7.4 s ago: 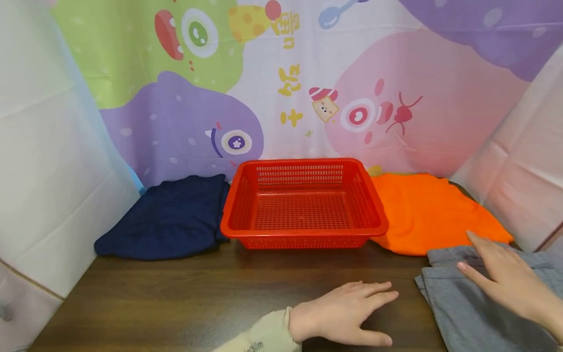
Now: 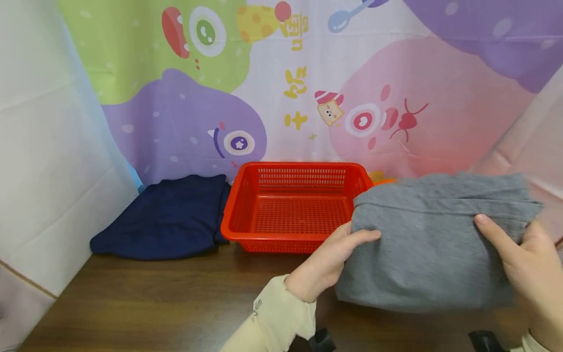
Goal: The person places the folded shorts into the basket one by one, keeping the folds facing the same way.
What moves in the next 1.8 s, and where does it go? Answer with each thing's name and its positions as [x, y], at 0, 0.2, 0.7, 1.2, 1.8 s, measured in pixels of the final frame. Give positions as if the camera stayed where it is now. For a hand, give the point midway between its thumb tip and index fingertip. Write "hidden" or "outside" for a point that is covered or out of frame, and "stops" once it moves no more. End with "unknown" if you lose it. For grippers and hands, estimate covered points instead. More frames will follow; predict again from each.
gray folded shorts: [435, 244] [422, 235] [387, 215] [357, 201] hidden
left hand: [374, 224] [364, 216] [333, 193] [308, 179] unknown
right hand: [472, 204] [459, 197] [418, 188] [386, 177] unknown

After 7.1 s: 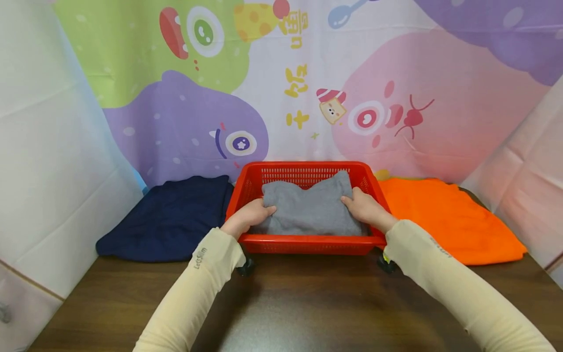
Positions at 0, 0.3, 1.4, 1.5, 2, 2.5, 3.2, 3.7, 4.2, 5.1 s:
left hand: [275, 206] [268, 203] [291, 222] [291, 220] [291, 223] [291, 220] [307, 205] [327, 220] [343, 234] [377, 260]
right hand: [340, 198] [341, 198] [322, 219] [323, 218] [321, 222] [322, 217] [334, 199] [353, 204] [375, 209] [425, 204]

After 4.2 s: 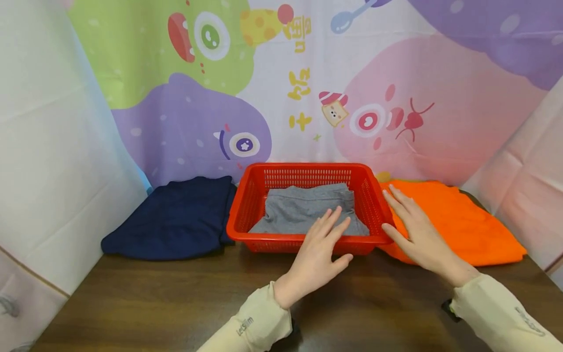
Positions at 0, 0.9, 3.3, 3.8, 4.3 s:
left hand: [345, 234] [378, 259] [402, 264] stops
right hand: [376, 209] [425, 204] unknown

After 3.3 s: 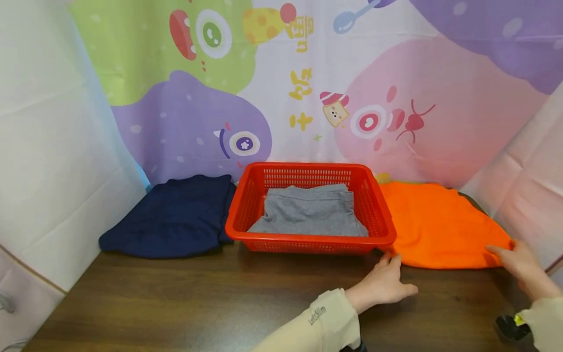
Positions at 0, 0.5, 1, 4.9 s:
orange folded shorts: [440, 225] [440, 225] [441, 227] [459, 287]
left hand: [400, 265] [402, 261] [401, 264] [413, 283]

